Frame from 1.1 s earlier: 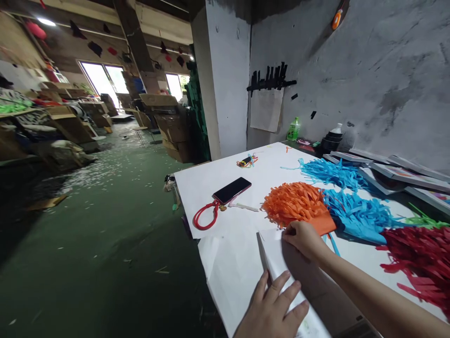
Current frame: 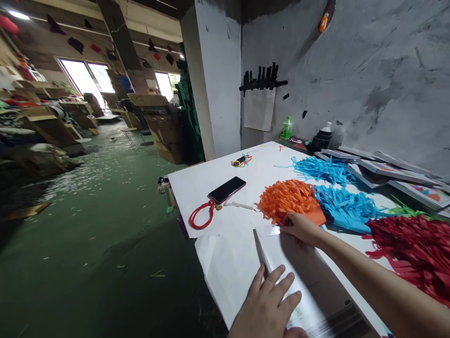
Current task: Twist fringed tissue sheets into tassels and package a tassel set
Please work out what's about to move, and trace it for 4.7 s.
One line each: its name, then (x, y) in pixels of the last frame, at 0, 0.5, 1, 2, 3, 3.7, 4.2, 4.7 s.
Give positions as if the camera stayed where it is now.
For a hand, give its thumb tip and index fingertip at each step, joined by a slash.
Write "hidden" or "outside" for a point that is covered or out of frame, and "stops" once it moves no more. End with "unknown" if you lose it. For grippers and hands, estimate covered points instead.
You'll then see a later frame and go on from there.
left hand: outside/(300, 294) outside/(301, 283) (266, 216)/(265, 208) unknown
right hand: (279, 227)/(282, 228) (303, 255)/(305, 238) (319, 255)/(311, 233) unknown

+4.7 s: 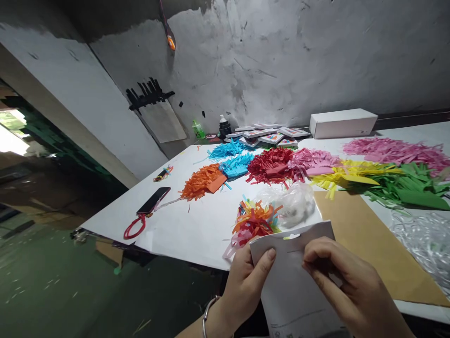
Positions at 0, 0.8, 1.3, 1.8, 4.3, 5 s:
white printed tassel package: (297, 284) (297, 287) (301, 287) (305, 291) (213, 227) (195, 236)
multicolored tassel bundle: (253, 223) (253, 223) (253, 223) (253, 223) (265, 238) (255, 245)
left hand: (275, 249)/(279, 252) (279, 254)/(283, 262) (279, 256)/(285, 259) (279, 260)/(282, 262) (231, 251)/(240, 217) (233, 257)/(236, 235)
right hand: (312, 264)/(310, 270) (313, 263)/(304, 261) (314, 256)/(319, 237) (311, 243)/(316, 218) (276, 248)/(262, 229) (238, 259)/(232, 257)

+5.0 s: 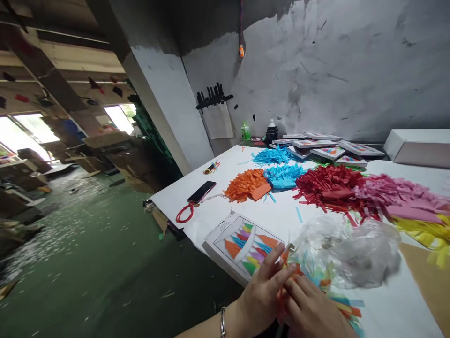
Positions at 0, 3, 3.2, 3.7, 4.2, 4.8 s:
white printed tassel package: (245, 249) outside outside outside outside outside
left hand: (284, 293)/(298, 273) outside/(290, 284) (311, 318)/(299, 283) (334, 312)/(332, 271) (323, 275)/(322, 279) (347, 288)/(337, 278)

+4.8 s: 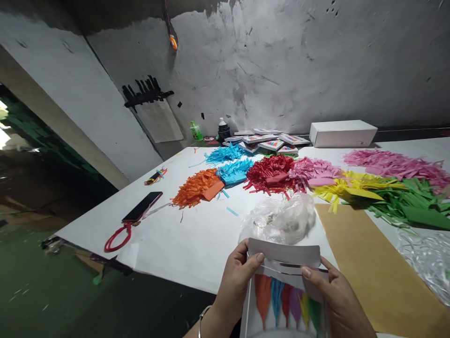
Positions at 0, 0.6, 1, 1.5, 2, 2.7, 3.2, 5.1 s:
white printed tassel package: (285, 295) (287, 301) (285, 302) (286, 294) (287, 296) (288, 294) (297, 296) hidden
left hand: (265, 254)/(263, 249) (266, 263)/(262, 269) (274, 270)/(271, 264) (274, 259)/(271, 262) (286, 257)/(275, 261) (287, 260)/(273, 227) (287, 268)/(295, 270) unknown
right hand: (304, 262)/(299, 248) (303, 273)/(305, 266) (313, 273)/(298, 269) (306, 266)/(288, 255) (291, 260)/(294, 277) (292, 267)/(295, 281) (309, 264)/(323, 290) (405, 297)/(380, 263)

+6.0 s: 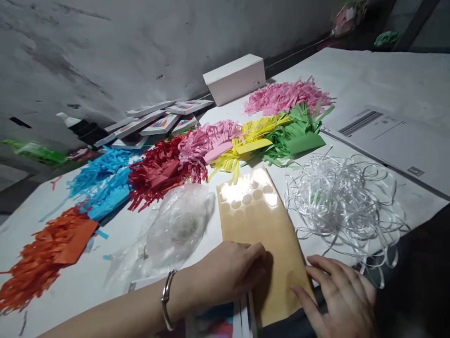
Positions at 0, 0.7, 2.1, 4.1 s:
white printed tassel package: (197, 317) (197, 317) (197, 317) outside
tan sheet of round stickers: (262, 239) (257, 241) (262, 223) (176, 297)
clear round sticker: hidden hidden (279, 245) (184, 288)
left hand: (261, 269)/(261, 271) (282, 277)/(287, 262) (276, 268)/(286, 267) outside
right hand: (301, 281)/(308, 268) (288, 278)/(285, 267) (288, 264)/(285, 264) outside/(194, 315)

